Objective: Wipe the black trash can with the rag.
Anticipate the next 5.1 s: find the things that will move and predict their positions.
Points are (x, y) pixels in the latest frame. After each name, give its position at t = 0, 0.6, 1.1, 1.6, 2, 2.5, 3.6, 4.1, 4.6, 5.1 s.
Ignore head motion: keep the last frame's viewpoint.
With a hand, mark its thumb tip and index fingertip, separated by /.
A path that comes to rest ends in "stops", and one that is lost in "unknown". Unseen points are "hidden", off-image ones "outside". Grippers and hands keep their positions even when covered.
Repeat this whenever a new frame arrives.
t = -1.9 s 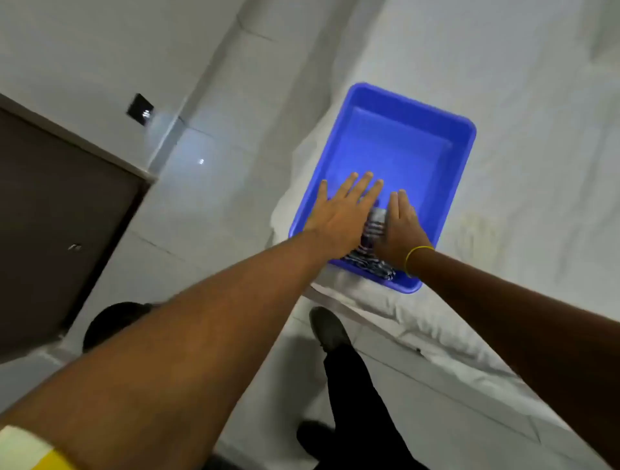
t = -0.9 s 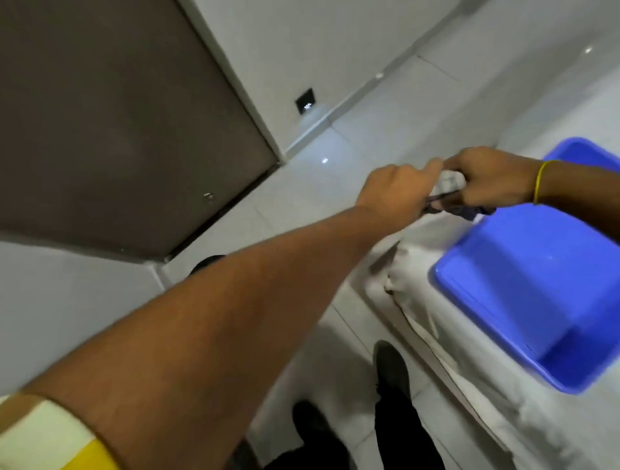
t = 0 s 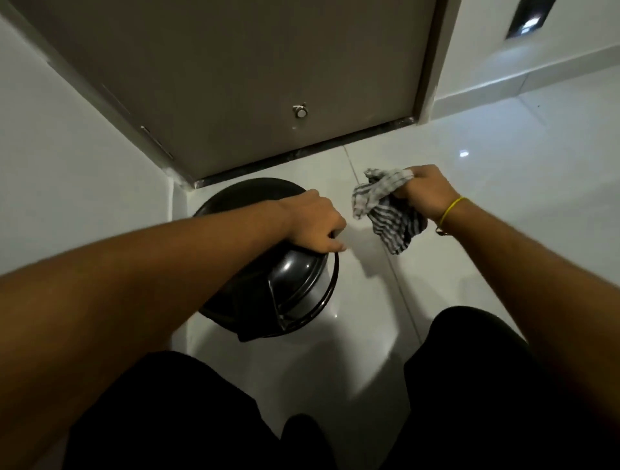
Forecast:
black and white checkered rag: (387, 207) (330, 257) (335, 255) (297, 240) (309, 227) (336, 235) (332, 248) (303, 245) (281, 247) (287, 267)
black lidded trash can: (266, 262) (241, 270) (263, 265) (259, 275) (265, 284) (270, 288) (263, 301) (273, 327) (281, 342) (286, 349)
left hand: (343, 245)/(323, 237) (331, 236)/(309, 236) (296, 207)/(288, 214) (289, 219)/(284, 224) (300, 257)/(295, 255) (302, 311)/(300, 297) (271, 220)/(272, 197) (282, 264)/(290, 239) (280, 327)/(294, 284) (286, 359)/(307, 356)
right hand: (398, 193)/(389, 198) (324, 255)/(325, 240) (327, 259)/(332, 230) (296, 247)/(303, 211) (304, 230)/(300, 208) (329, 231)/(318, 221) (330, 248)/(323, 232) (294, 245)/(283, 233) (271, 248)/(263, 255) (280, 264)/(276, 273)

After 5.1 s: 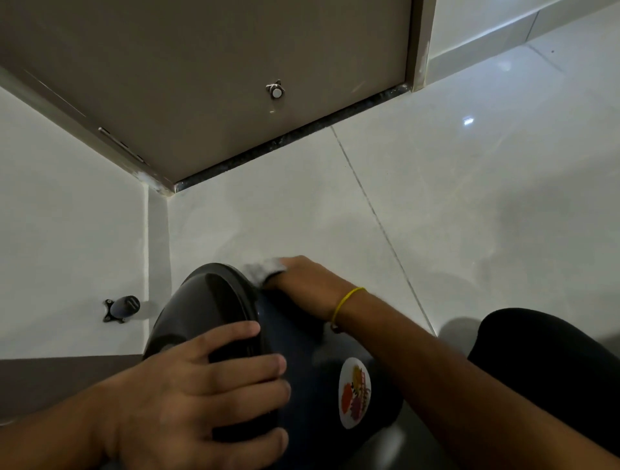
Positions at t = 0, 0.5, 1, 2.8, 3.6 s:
black and white checkered rag: (263, 271) (318, 283) (281, 266) (359, 284) (345, 309)
black lidded trash can: (271, 373) (279, 386) (262, 388) (245, 430) (267, 418)
left hand: (259, 397)/(285, 391) (253, 299)/(257, 246) (264, 260)/(254, 272) outside/(270, 438) (252, 331)/(176, 271)
right hand: (252, 269)/(252, 280) (312, 285)/(313, 304) (265, 265)/(259, 277) (351, 287)/(347, 275) (340, 314)/(331, 293)

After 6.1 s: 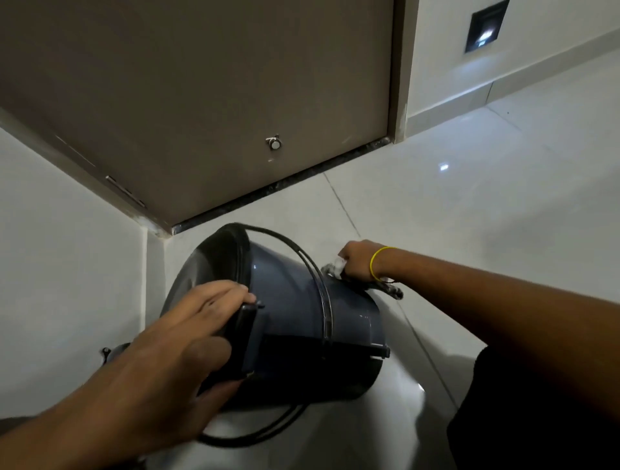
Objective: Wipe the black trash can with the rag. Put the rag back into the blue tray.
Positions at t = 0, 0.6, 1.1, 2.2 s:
black and white checkered rag: (337, 268) (326, 182) (244, 132) hidden
black lidded trash can: (276, 325) (273, 294) stops
left hand: (236, 391)/(242, 334) (273, 412)/(288, 418) (235, 146)/(248, 102) unknown
right hand: (344, 272)/(343, 274) (330, 161)/(334, 176) (253, 128)/(248, 123) unknown

